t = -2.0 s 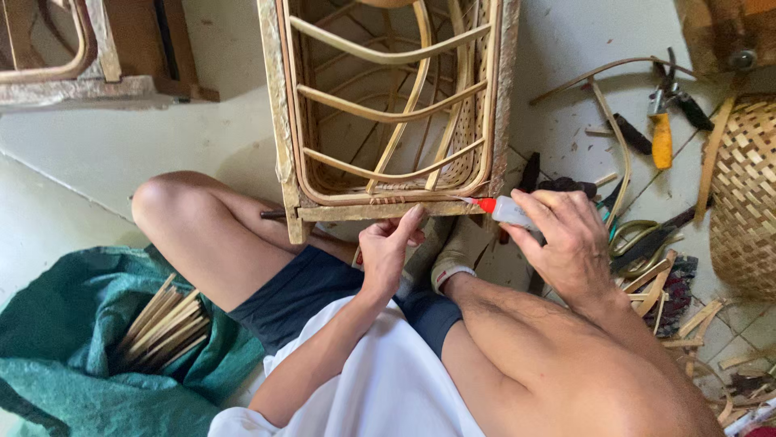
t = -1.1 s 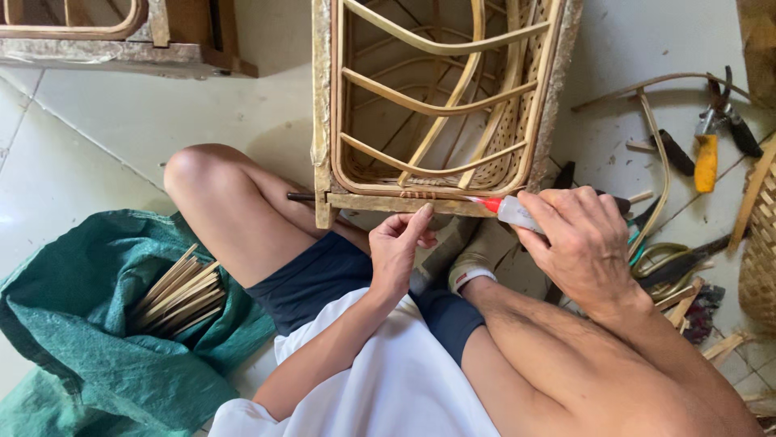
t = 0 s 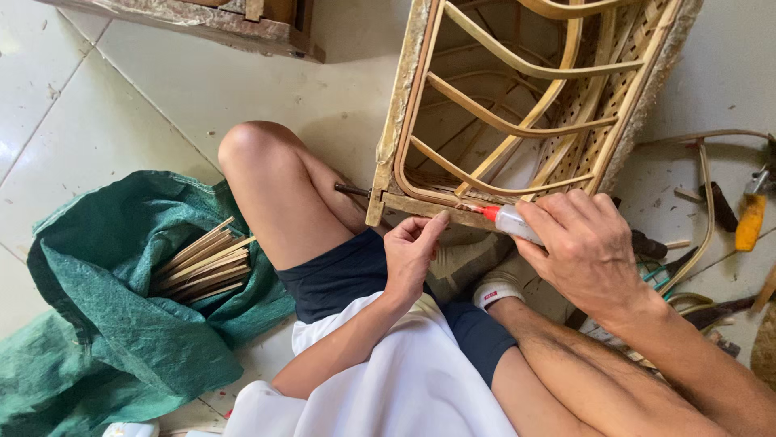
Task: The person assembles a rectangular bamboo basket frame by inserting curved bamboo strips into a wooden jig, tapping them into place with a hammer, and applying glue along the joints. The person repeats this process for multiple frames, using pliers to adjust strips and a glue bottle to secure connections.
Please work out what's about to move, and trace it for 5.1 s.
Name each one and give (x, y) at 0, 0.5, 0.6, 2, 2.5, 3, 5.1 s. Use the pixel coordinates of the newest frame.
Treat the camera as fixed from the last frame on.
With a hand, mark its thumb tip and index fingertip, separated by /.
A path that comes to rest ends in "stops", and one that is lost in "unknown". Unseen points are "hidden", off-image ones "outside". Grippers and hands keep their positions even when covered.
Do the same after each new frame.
small white glue bottle with red cap: (513, 222) (495, 219) (494, 219) (436, 108) (428, 102) (443, 55) hidden
left hand: (441, 217)/(440, 229) (432, 214)/(433, 227) (432, 215)/(432, 228) (399, 180)/(388, 154) (401, 181)/(389, 154) (393, 177)/(388, 156) (386, 182)/(381, 160)
right hand: (521, 243)/(523, 205) (500, 239)/(503, 203) (500, 239)/(504, 205) (452, 96)/(425, 80) (438, 82)/(416, 75) (455, 32)/(432, 24) unknown

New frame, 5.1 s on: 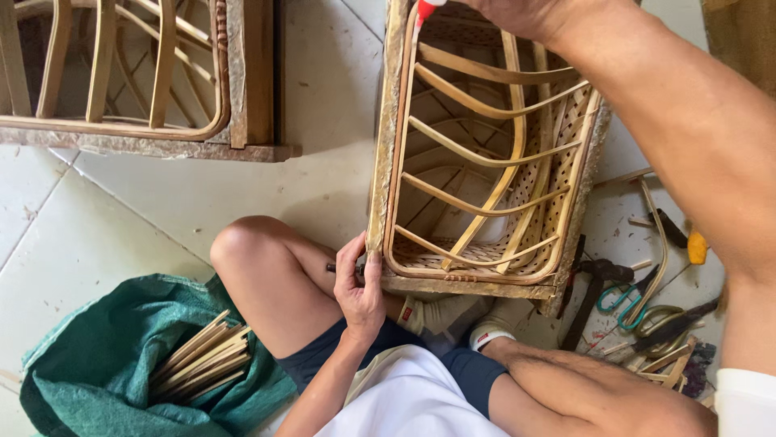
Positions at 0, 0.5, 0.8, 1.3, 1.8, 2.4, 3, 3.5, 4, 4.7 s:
small white glue bottle with red cap: hidden hidden hidden outside outside (551, 0) outside (581, 5) (619, 8) (645, 7)
left hand: (374, 255)/(366, 235) (374, 255)/(366, 236) (374, 256)/(366, 236) (370, 255)/(364, 237) (367, 254)/(363, 235) (360, 253)/(357, 234) (363, 253)/(359, 233) (358, 252)/(355, 234) (356, 253)/(353, 232) (349, 253)/(347, 231)

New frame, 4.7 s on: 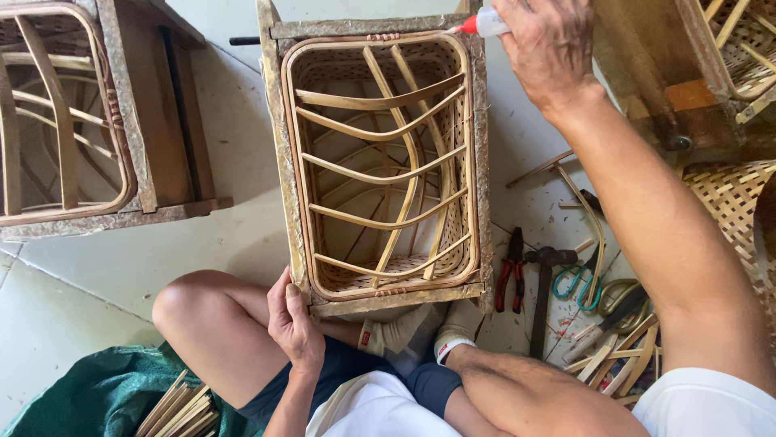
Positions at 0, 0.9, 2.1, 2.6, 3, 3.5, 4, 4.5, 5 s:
small white glue bottle with red cap: (492, 22) (502, 140) (486, 177) (487, 225) (488, 267) (514, 284) (505, 266) (487, 263) (471, 262)
left hand: (293, 289)/(290, 269) (292, 287)/(289, 266) (289, 284)/(285, 265) (286, 284)/(284, 264) (282, 283)/(280, 265) (297, 255)/(293, 237) (372, 307)/(362, 290) (388, 273)/(391, 278) (380, 269)/(382, 278)
right hand: (506, 29)/(499, 3) (497, 144)/(491, 138) (489, 171)/(484, 186) (487, 221)/(481, 230) (485, 265)/(481, 269) (504, 298)/(518, 271) (509, 278)/(510, 252) (494, 276)/(491, 251) (480, 273)/(470, 249)

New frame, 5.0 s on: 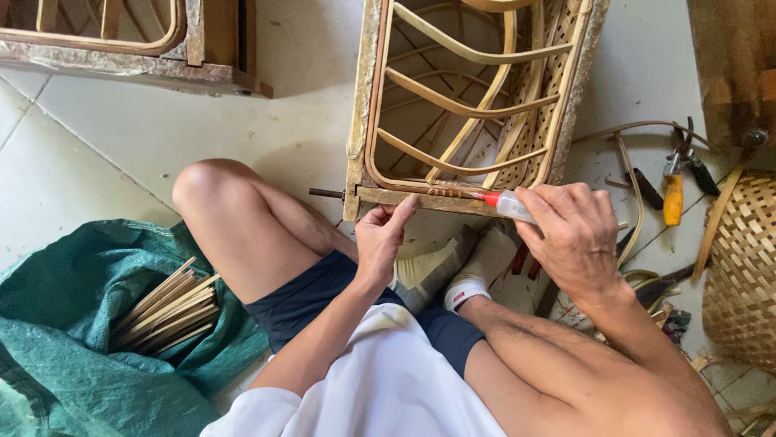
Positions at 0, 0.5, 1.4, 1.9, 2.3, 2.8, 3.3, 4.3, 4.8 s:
small white glue bottle with red cap: (514, 206) (494, 202) (464, 196) (462, 127) (403, 103) (406, 53) outside outside outside
left hand: (410, 201)/(408, 213) (413, 200)/(415, 214) (411, 207)/(416, 218) (365, 220)/(359, 210) (372, 178)/(358, 156) (375, 178)/(360, 157) (374, 181)/(359, 160) (370, 186)/(358, 166) (365, 185)/(355, 167)
right hand: (520, 221)/(519, 192) (502, 217)/(498, 187) (475, 208)/(469, 179) (473, 127)/(464, 103) (415, 90)/(394, 78) (417, 29)/(398, 24) outside unknown

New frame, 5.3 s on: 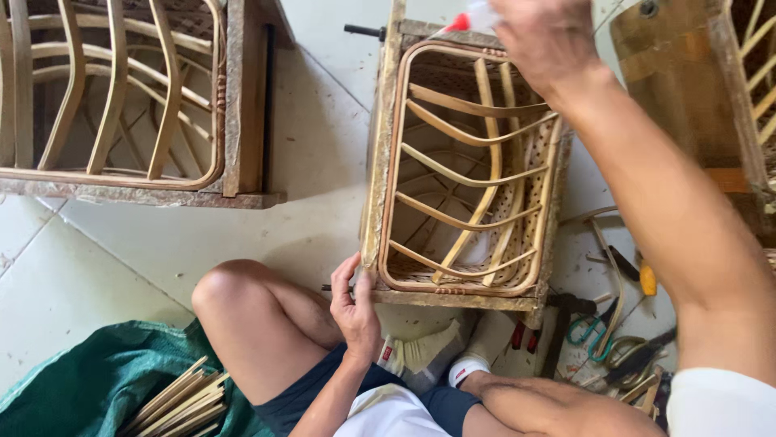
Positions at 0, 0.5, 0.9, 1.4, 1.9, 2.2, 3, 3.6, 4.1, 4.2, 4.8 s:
small white glue bottle with red cap: (483, 17) (499, 53) (514, 49) (556, 231) (545, 214) (542, 263) (538, 328) (550, 306) (540, 307) (534, 304) (523, 305)
left hand: (362, 276)/(360, 258) (341, 276)/(345, 255) (340, 275)/(340, 252) (329, 273)/(333, 251) (329, 271)/(331, 249) (329, 272)/(328, 249) outside outside (386, 305)/(349, 259) (397, 303)/(356, 249) (377, 300)/(353, 245)
right hand: (515, 26)/(515, 17) (507, 68)/(513, 41) (521, 60)/(527, 39) (559, 228)/(544, 224) (550, 211)/(537, 223) (549, 259)/(532, 262) (531, 340)/(536, 323) (551, 317)/(557, 296) (546, 320)/(549, 295) (540, 319)/(542, 294) (529, 313)/(528, 291)

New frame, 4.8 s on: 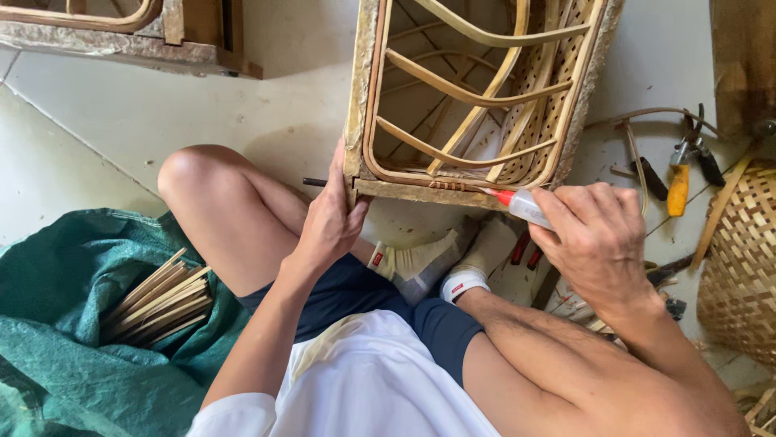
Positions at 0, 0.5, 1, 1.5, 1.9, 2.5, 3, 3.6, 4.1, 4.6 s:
small white glue bottle with red cap: (529, 208) (501, 199) (508, 191) (549, 153) (557, 157) outside outside outside outside outside
left hand: (366, 201)/(340, 135) (370, 199)/(341, 136) (360, 200)/(343, 141) (340, 138)/(330, 109) (333, 141)/(327, 115) (336, 154)/(328, 129) (341, 162)/(330, 135) (348, 162)/(336, 136) (354, 159)/(342, 133) (345, 154)/(344, 133)
right hand: (534, 219)/(538, 191) (506, 207)/(507, 181) (503, 206)/(518, 178) (555, 151)/(542, 160) (563, 151)/(549, 156) (608, 5)/outside outside outside outside outside

